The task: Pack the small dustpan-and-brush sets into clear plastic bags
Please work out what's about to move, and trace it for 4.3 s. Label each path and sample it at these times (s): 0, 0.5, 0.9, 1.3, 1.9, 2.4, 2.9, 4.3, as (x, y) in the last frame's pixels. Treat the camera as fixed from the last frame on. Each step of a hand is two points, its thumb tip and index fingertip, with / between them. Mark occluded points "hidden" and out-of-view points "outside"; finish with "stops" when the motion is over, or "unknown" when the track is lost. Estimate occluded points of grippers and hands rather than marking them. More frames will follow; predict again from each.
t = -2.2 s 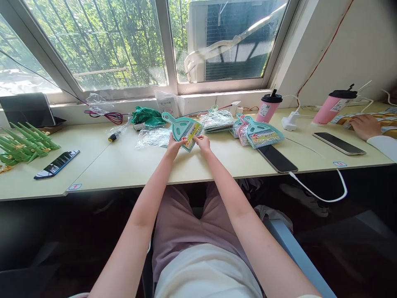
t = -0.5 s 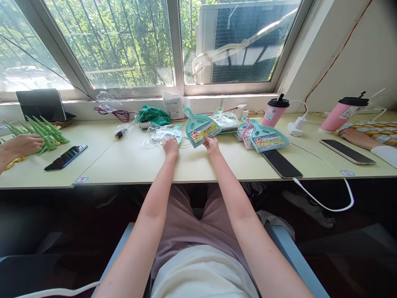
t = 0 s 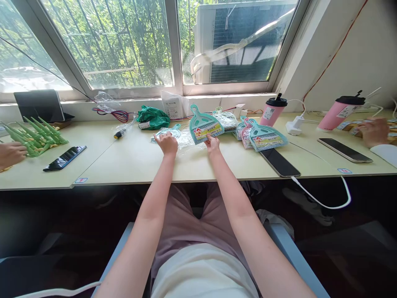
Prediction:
teal dustpan-and-brush set with label: (205, 127) (205, 131) (208, 149) (209, 145) (199, 143) (200, 133) (207, 126) (195, 125)
clear plastic bag: (177, 139) (179, 136) (183, 138) (181, 130) (180, 116) (183, 113) (187, 117) (182, 111)
left hand: (177, 136)/(179, 135) (182, 142)/(183, 140) (182, 137)/(181, 136) (182, 137)/(182, 135) (188, 133)/(190, 131) (180, 125)/(187, 127) (191, 131)/(199, 134) (191, 120)/(203, 120)
right hand: (206, 133)/(209, 131) (206, 136)/(209, 133) (212, 153)/(215, 151) (211, 150)/(215, 148) (200, 148)/(203, 145) (201, 141)/(205, 138) (206, 133)/(210, 130) (200, 135)/(204, 132)

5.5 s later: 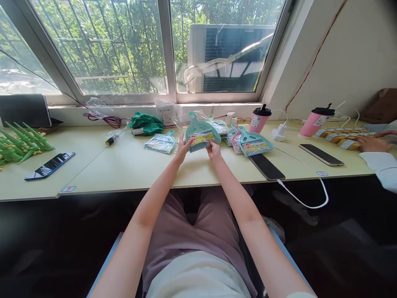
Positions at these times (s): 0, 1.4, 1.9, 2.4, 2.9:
clear plastic bag: (198, 129) (199, 130) (200, 135) (200, 136) (201, 139)
left hand: (194, 138)/(186, 130) (194, 140)/(191, 139) (195, 142)/(190, 139) (197, 143)/(191, 139) (199, 145)/(192, 141)

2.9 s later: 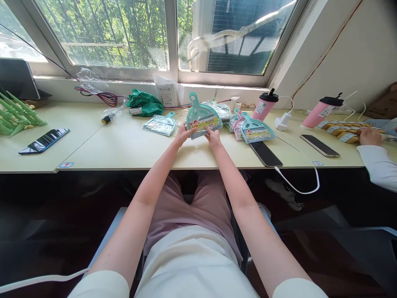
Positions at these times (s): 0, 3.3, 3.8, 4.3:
teal dustpan-and-brush set with label: (202, 118) (195, 123) (195, 123) (203, 126)
clear plastic bag: (202, 123) (195, 127) (196, 127) (203, 130)
left hand: (200, 129)/(192, 125) (190, 133)/(186, 126) (190, 131)/(186, 126) (195, 135)/(193, 129)

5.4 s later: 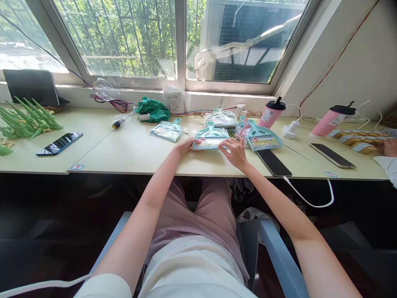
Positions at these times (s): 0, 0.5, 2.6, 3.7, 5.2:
teal dustpan-and-brush set with label: (212, 137) (212, 139) (215, 136) (217, 120) (217, 139)
clear plastic bag: (212, 139) (212, 140) (215, 138) (217, 121) (217, 140)
teal dustpan: (167, 130) (167, 130) (167, 130) hidden (178, 129)
small teal brush with grey bristles: (168, 129) (168, 129) (168, 129) hidden (177, 127)
colorful paper label card: (165, 133) (165, 133) (165, 133) hidden (176, 137)
clear plastic bag: (167, 131) (167, 131) (167, 131) hidden (177, 131)

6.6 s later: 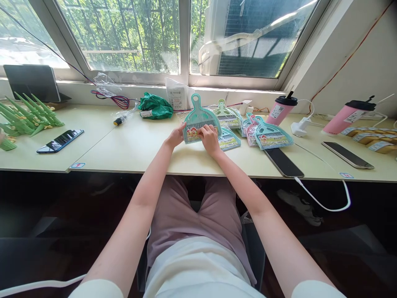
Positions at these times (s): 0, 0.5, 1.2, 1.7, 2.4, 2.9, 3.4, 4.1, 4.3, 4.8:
teal dustpan: (201, 123) (199, 126) (183, 122) (197, 118) (197, 121) (202, 119) (180, 118) (192, 121) (197, 125) (196, 129)
small teal brush with grey bristles: (200, 120) (198, 123) (182, 121) (195, 116) (196, 119) (201, 117) (179, 119) (185, 125) (187, 131) (189, 130)
colorful paper label card: (199, 132) (198, 134) (186, 126) (202, 128) (205, 128) (209, 127) (241, 136) (252, 161) stops
clear plastic bag: (201, 125) (199, 128) (184, 124) (194, 117) (164, 125) (140, 132) stops
left hand: (187, 122)/(190, 121) (187, 123)/(190, 124) (173, 120)/(175, 120) (184, 122)/(185, 119) unknown
right hand: (200, 132)/(197, 134) (198, 134)/(194, 134) (195, 136)/(192, 137) (202, 127)/(206, 128) (206, 127)/(209, 129) (208, 125)/(212, 130) (239, 136)/(243, 134) (184, 127)/(182, 122) (186, 115)/(187, 116) (186, 112)/(192, 118)

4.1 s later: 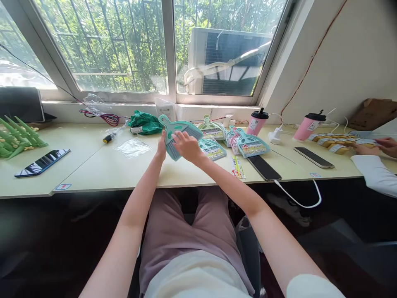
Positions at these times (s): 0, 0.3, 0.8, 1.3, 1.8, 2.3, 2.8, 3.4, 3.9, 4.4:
teal dustpan: (182, 137) (187, 140) (186, 144) (172, 136) (175, 148) (175, 148) (173, 137) (183, 145) stops
small teal brush with grey bristles: (176, 141) (178, 146) (180, 145) (194, 134) (214, 153) (213, 152) (209, 143) (183, 145) stops
left hand: (164, 129)/(172, 132) (169, 131)/(176, 135) (170, 129)/(177, 131) (161, 137)/(163, 137) (161, 141)/(160, 138) (164, 145)/(162, 145) (161, 128)/(161, 129) (176, 136)/(178, 138) (178, 137)/(176, 141) (176, 138)/(174, 140)
right hand: (175, 143)/(172, 137) (176, 131)/(177, 132) (176, 129)/(181, 134) (185, 119)/(189, 127) (215, 145)/(213, 145) (216, 147)/(217, 146) (209, 131)/(213, 132) (190, 134)/(191, 131) (184, 137)/(191, 142) (184, 137)/(187, 142)

